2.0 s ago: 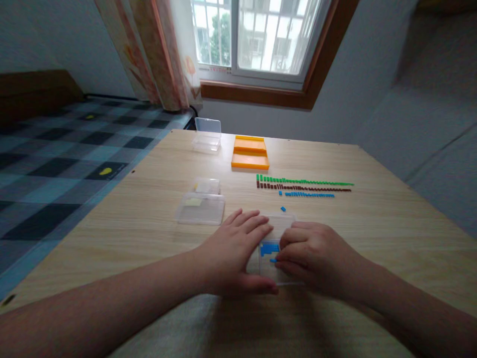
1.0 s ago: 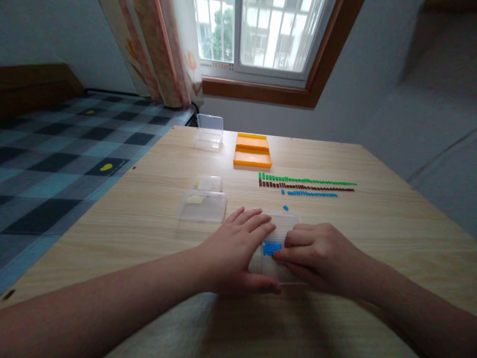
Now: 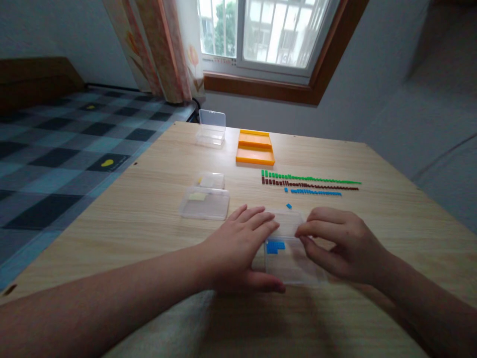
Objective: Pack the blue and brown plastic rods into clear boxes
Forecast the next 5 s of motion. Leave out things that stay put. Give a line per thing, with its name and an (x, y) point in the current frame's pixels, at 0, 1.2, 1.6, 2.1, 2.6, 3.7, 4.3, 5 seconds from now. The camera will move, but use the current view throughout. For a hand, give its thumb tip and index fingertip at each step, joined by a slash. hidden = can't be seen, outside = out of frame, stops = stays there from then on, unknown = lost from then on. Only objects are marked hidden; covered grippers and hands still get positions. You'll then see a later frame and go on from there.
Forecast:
small blue plastic rod bunch: (289, 206) (289, 206) (299, 206) (304, 208) (306, 207) (294, 201) stops
small blue plastic rod bunch: (293, 191) (293, 191) (293, 191) (293, 191) (293, 191) (292, 191) (302, 203) (291, 254)
right hand: (303, 238)/(298, 244) (306, 202)/(294, 206) (302, 205)/(298, 209) (308, 209)/(304, 212) (309, 208)/(304, 212) (296, 196)/(289, 194) (304, 204)/(298, 202) (299, 254)/(293, 263)

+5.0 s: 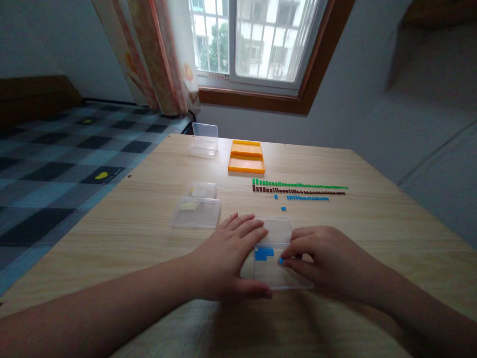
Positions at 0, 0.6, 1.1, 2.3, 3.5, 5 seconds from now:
small blue plastic rod bunch: (281, 261) (279, 263) (275, 262) (271, 258) stops
right hand: (290, 261)/(284, 270) (296, 263)/(288, 271) (292, 270)/(284, 275) (285, 274)/(272, 277) (292, 262)/(286, 270) (274, 278)/(275, 282)

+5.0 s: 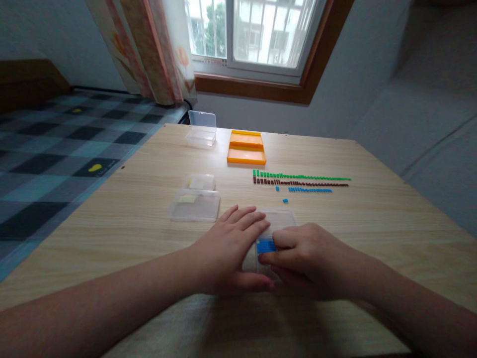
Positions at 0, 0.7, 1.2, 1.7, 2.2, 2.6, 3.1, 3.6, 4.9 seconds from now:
small blue plastic rod bunch: (285, 201) (285, 201) (285, 201) (285, 201) (295, 221) (286, 255) (286, 255) (284, 251) hidden
right hand: (275, 270)/(276, 273) (272, 265)/(282, 274) (303, 218)/(290, 222) (289, 200)/(281, 196) (297, 219)/(289, 222) (293, 249)/(282, 256) (301, 259)/(301, 269) (295, 251)/(296, 262) (296, 255)/(295, 266)

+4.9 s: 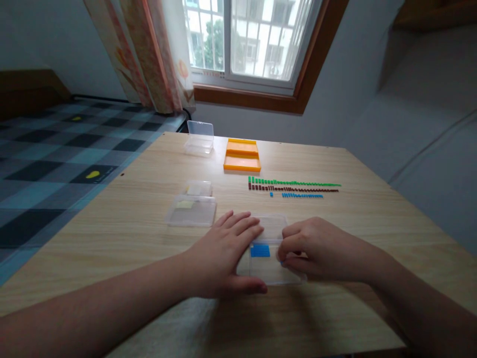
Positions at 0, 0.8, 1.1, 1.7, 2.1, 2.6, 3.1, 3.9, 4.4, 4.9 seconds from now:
small blue plastic rod bunch: hidden (276, 259) (276, 259) (277, 259) (272, 249) stops
small blue plastic rod bunch: (271, 195) (271, 195) (271, 195) (271, 195) (271, 195) (271, 195) (271, 195) (271, 195) (272, 196) (277, 202)
right hand: (289, 259)/(288, 270) (282, 261)/(288, 268) (283, 259)/(288, 271) (289, 262)/(294, 274) (282, 255)/(285, 266) (282, 253)/(290, 266) (283, 254)/(292, 267) (291, 207)/(283, 207) (281, 200)/(271, 198) (282, 205)/(277, 202)

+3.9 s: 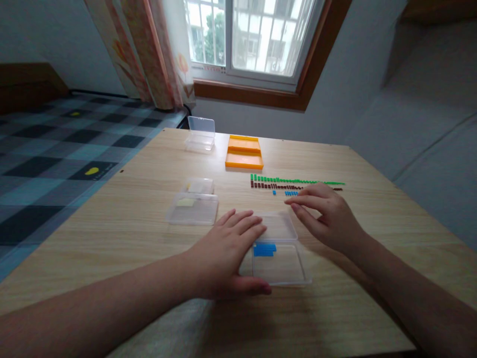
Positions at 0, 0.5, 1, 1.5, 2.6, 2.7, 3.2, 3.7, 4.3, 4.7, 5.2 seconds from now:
small blue plastic rod bunch: (274, 193) (274, 194) (280, 201) (290, 225) (279, 248) stops
right hand: (295, 205)/(287, 205) (284, 198)/(274, 196) (284, 204)/(280, 200) (296, 225)/(289, 224) (286, 249)/(282, 253) (286, 248)/(281, 253) (285, 249)/(282, 254) (287, 250)/(287, 256) (293, 242)/(288, 250) (301, 193)/(295, 190) (287, 201)/(282, 199)

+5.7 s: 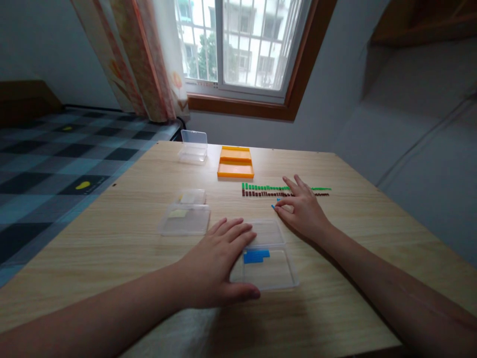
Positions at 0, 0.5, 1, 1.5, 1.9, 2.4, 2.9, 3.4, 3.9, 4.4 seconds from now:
small blue plastic rod bunch: (273, 206) (274, 209) (271, 265) (269, 267) (266, 261) stops
right hand: (277, 207)/(276, 210) (278, 206)/(276, 209) (275, 264)/(280, 272) (281, 270)/(277, 279) (277, 265)/(272, 273) (276, 264)/(274, 272) (276, 255)/(271, 259) (293, 197)/(284, 193) (282, 207)/(278, 206) (281, 208)/(280, 209)

